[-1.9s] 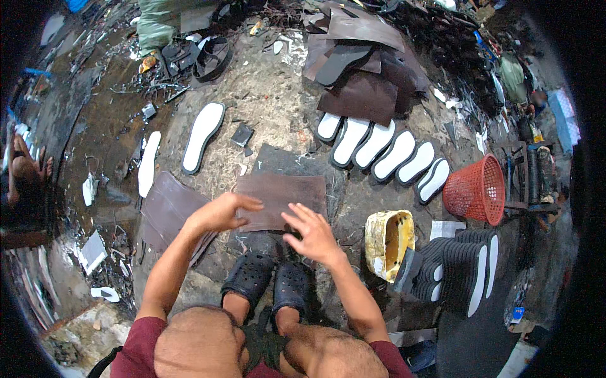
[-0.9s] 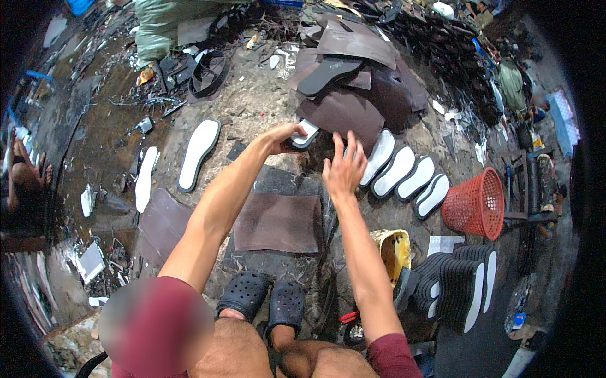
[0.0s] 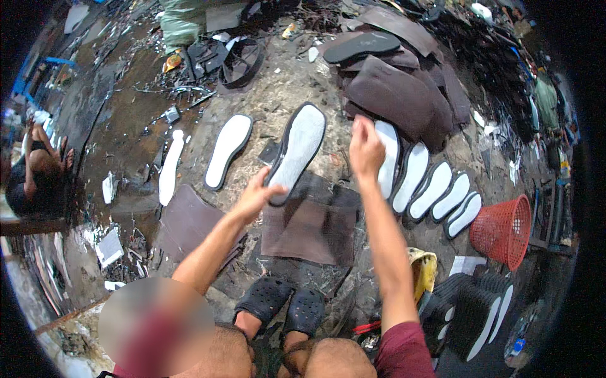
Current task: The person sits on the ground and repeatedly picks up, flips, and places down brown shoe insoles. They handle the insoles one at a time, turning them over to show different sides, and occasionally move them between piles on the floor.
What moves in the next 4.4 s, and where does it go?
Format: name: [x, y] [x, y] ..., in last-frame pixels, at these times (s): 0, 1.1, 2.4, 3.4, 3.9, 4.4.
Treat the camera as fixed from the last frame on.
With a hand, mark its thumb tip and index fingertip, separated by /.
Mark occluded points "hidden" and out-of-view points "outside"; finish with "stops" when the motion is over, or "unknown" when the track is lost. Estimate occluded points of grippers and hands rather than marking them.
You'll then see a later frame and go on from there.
black and white insole: [297, 153] [297, 222] [215, 224] stops
black and white insole: [365, 142] [350, 218] [318, 221] [341, 276] [395, 215] [375, 212]
left hand: [285, 188]/[275, 167] [260, 232]/[279, 226] [230, 248]/[263, 264] [282, 294]/[298, 279] [289, 256]/[298, 241] [286, 199]/[293, 207]
right hand: [346, 128]/[354, 119] [334, 258]/[370, 223] [302, 260]/[334, 226] [378, 271]/[404, 242] [422, 256]/[442, 242] [412, 243]/[424, 230]

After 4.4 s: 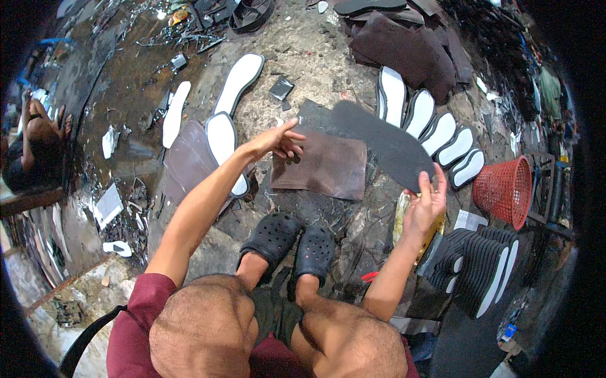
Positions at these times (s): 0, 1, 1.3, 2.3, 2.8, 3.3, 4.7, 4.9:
brown rubber sheet: [319, 164] [319, 154] [319, 154] [319, 154] [315, 148] [342, 131] [325, 179] [331, 176]
black and white insole: [225, 151] [225, 151] [225, 151] [225, 151] [225, 151] [225, 151] [218, 147] [229, 137]
black and white insole: [385, 146] [320, 179] [319, 179] [323, 177] [322, 162] hidden [329, 154] [335, 150]
left hand: [296, 132]/[302, 143] [276, 178]/[271, 172] [274, 177]/[271, 171] [301, 191]/[308, 175] [281, 179]/[292, 160] [307, 170]/[301, 149] [234, 171]/[202, 154] [235, 168]/[223, 143]
right hand: [424, 174]/[435, 164] [356, 183]/[364, 169] [355, 183]/[363, 170] [355, 188]/[373, 183] [364, 164]/[379, 149] [326, 180]/[358, 148] [386, 175]/[387, 164] [380, 166]/[406, 155]

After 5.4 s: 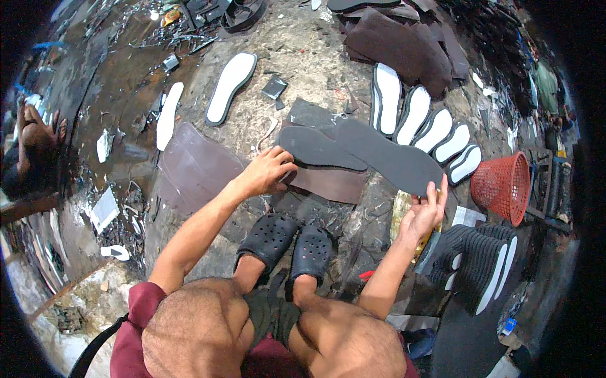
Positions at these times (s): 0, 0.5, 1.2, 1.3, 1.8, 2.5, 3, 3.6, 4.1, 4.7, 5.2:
brown rubber sheet: [322, 178] [324, 168] [323, 165] [323, 165] [323, 165] [323, 165] [323, 165] [323, 166] [345, 175] [344, 191] [350, 148]
black and white insole: [390, 158] [383, 152] [324, 180] [324, 181] [326, 180] [325, 181] [324, 180] [325, 182] [338, 161] hidden hidden
left hand: [289, 179]/[295, 170] [296, 145]/[296, 152] [278, 170]/[275, 165] [277, 170]/[274, 165] [280, 171]/[287, 149] [279, 174]/[298, 159] [284, 175]/[299, 157] [298, 190]/[311, 177] [283, 193]/[302, 168] [295, 184]/[296, 176] [321, 196]/[302, 149]
right hand: [431, 185]/[445, 175] [421, 179]/[432, 171] [361, 189]/[373, 178] [361, 190]/[372, 179] [357, 190]/[372, 181] [355, 189]/[370, 178] [355, 186]/[368, 178] [356, 188]/[375, 184] [390, 179]/[412, 152] [421, 172]/[436, 158] [353, 192]/[371, 163]

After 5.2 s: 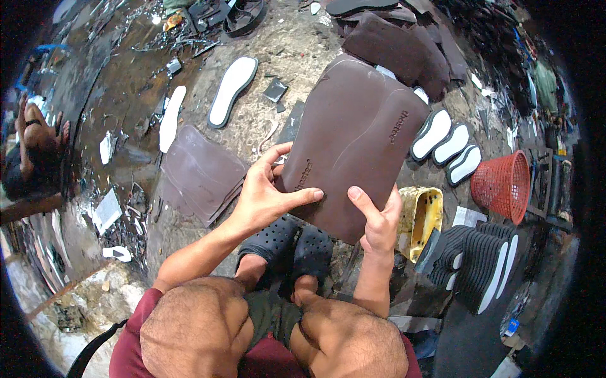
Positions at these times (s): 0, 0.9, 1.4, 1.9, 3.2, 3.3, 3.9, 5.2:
brown rubber sheet: [348, 146] [335, 173] [325, 188] [314, 211] [380, 41] [392, 23] outside outside
brown rubber sheet: [204, 174] [204, 174] [204, 174] [204, 174] [200, 175] [205, 174] [212, 172] [318, 173]
left hand: [320, 194]/[302, 149] [307, 165]/[308, 155] [302, 165]/[302, 143] [308, 210]/[322, 173] [179, 151]/[171, 142] [180, 156]/[174, 148] [193, 152]/[181, 140] [267, 172]/[276, 167]
right hand: [352, 190]/[369, 162] [359, 175]/[375, 148] [340, 183]/[353, 155] [329, 209]/[335, 182] [428, 98]/[429, 87] [434, 90]/[434, 80] [280, 194]/[279, 177] [309, 213]/[307, 189]

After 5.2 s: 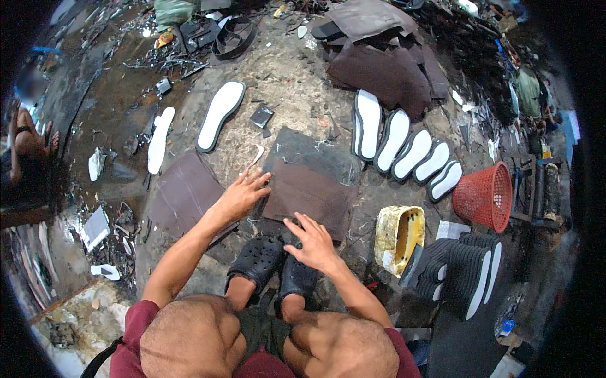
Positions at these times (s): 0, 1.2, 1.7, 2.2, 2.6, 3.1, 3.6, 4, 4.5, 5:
brown rubber sheet: [308, 199] [328, 196] [328, 196] [328, 196] [328, 196] [328, 196] [319, 191] [309, 208] [314, 189] [314, 189]
black and white insole: [367, 125] [375, 126] [363, 130] [365, 198] [342, 177] [408, 219] [412, 219] [381, 209] [313, 214] [311, 215]
black and white insole: [357, 129] [357, 129] [349, 135] [336, 202] [311, 175] [251, 143] stops
dark brown rubber sheet: [369, 69] [369, 69] [356, 86] [313, 77] [321, 71] stops
left hand: [256, 196]/[265, 191] [298, 185]/[298, 170] [339, 110]/[343, 122] [298, 74]/[294, 77] [334, 197]/[330, 182] [247, 166]/[234, 140] [296, 181]/[297, 182] [301, 166]/[301, 177] [270, 201]/[265, 196] [270, 204]/[266, 197]
right hand: [297, 235]/[295, 213] [355, 148]/[382, 128] [348, 157]/[371, 137] [340, 238]/[360, 206] [328, 216]/[347, 193] [387, 237]/[390, 212] [415, 218]/[425, 210] [377, 210]/[386, 202] [341, 224]/[355, 213] [341, 226]/[353, 216]

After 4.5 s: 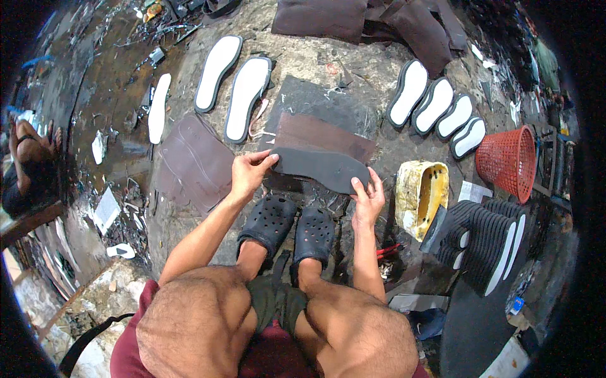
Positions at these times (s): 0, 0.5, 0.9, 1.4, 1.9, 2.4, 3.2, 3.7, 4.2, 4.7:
brown rubber sheet: [324, 140] [324, 140] [324, 140] [325, 140] [327, 115] [314, 112] [327, 144] stops
black and white insole: [320, 168] [319, 170] [319, 171] [326, 168] hidden hidden [326, 123] stops
black and white insole: [247, 98] [247, 98] [247, 98] [247, 98] [247, 98] [247, 98] [337, 142] [334, 159] stops
left hand: [275, 157]/[270, 152] [275, 160]/[270, 153] [272, 164]/[269, 158] [297, 180]/[307, 152] [294, 153]/[303, 133] [282, 138]/[296, 126] [291, 152]/[292, 140] [290, 157]/[282, 148] [291, 151]/[304, 134] [289, 156]/[302, 141]
right hand: [355, 178]/[369, 167] [354, 181]/[368, 170] [352, 179]/[365, 168] [366, 171]/[379, 157] [342, 152]/[352, 124] [324, 189]/[325, 162] [390, 145]/[400, 130] [376, 162]/[384, 152] stops

